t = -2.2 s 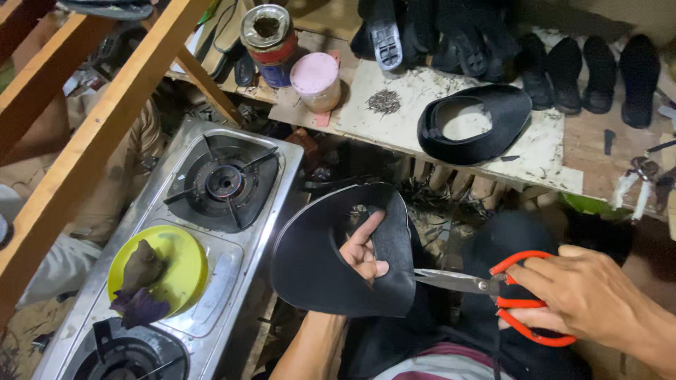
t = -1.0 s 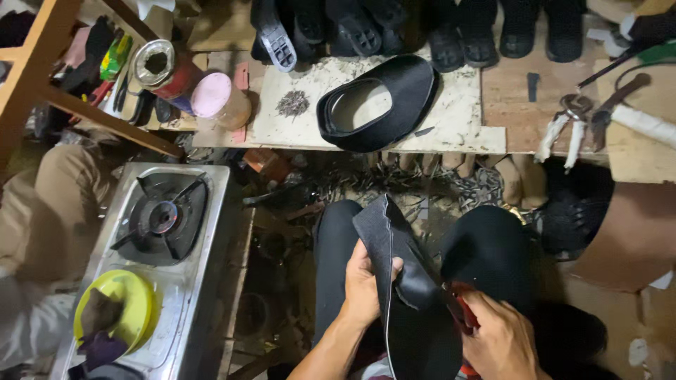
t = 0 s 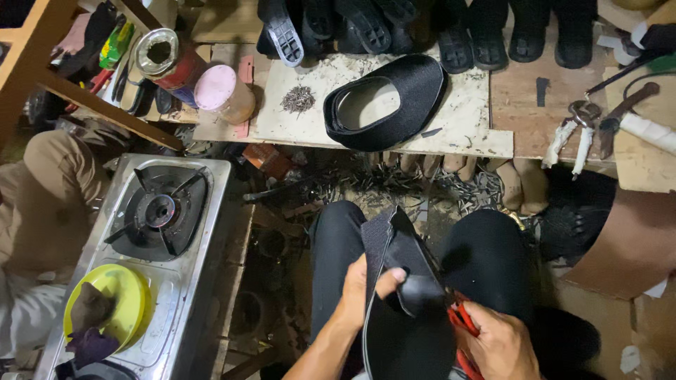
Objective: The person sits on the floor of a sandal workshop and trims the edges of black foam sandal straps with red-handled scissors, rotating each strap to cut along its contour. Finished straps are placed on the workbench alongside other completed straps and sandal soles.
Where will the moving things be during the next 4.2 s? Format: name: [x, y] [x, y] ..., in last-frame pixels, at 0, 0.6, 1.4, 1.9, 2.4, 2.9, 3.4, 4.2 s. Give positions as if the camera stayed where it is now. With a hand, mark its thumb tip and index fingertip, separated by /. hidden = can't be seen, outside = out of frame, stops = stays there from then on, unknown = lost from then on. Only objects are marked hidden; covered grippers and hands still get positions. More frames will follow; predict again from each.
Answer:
red-handled scissors: [455, 312] [459, 308] [454, 304] [452, 307] [468, 266] [516, 247] [445, 286] [448, 289]
black foam sandal strap: [407, 296] [400, 299] [385, 310] [377, 308] [393, 330] [359, 310] [358, 242] [386, 105]
left hand: [396, 271]/[397, 252] [388, 261]/[383, 231] [395, 280]/[386, 241] [393, 278]/[386, 239] [413, 309]/[414, 270] [401, 306]/[402, 263] [391, 281]/[386, 246] [333, 120]/[325, 93]
right hand: [454, 322]/[457, 301] [454, 330]/[461, 291] [444, 326]/[453, 292] [444, 331]/[454, 311] [438, 287]/[454, 252] [489, 260]/[503, 244] [427, 309]/[439, 288] [447, 306]/[456, 288]

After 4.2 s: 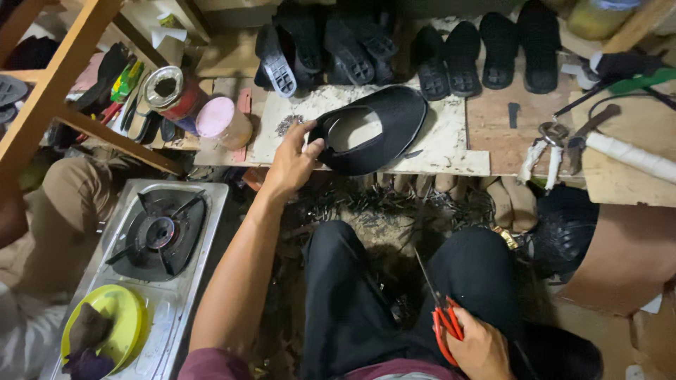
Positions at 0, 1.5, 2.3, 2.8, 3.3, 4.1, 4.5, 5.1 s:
red-handled scissors: [440, 306] outside outside outside outside [470, 360] [472, 365] [484, 357]
small stack of black sandal straps: [369, 133] [540, 345] [563, 312] stops
thick stack of black sandal straps: hidden hidden outside outside [629, 124] [507, 128] stops
left hand: [323, 143]/[315, 119] outside outside outside outside/[475, 362] [429, 248]/[442, 211] [461, 195]/[457, 174] [433, 204]/[425, 208]
right hand: [440, 324]/[449, 306] outside/[505, 372] [517, 314]/[538, 291] outside [568, 208]/[608, 171] [481, 369]/[479, 338] outside/[493, 371] outside/[495, 364]

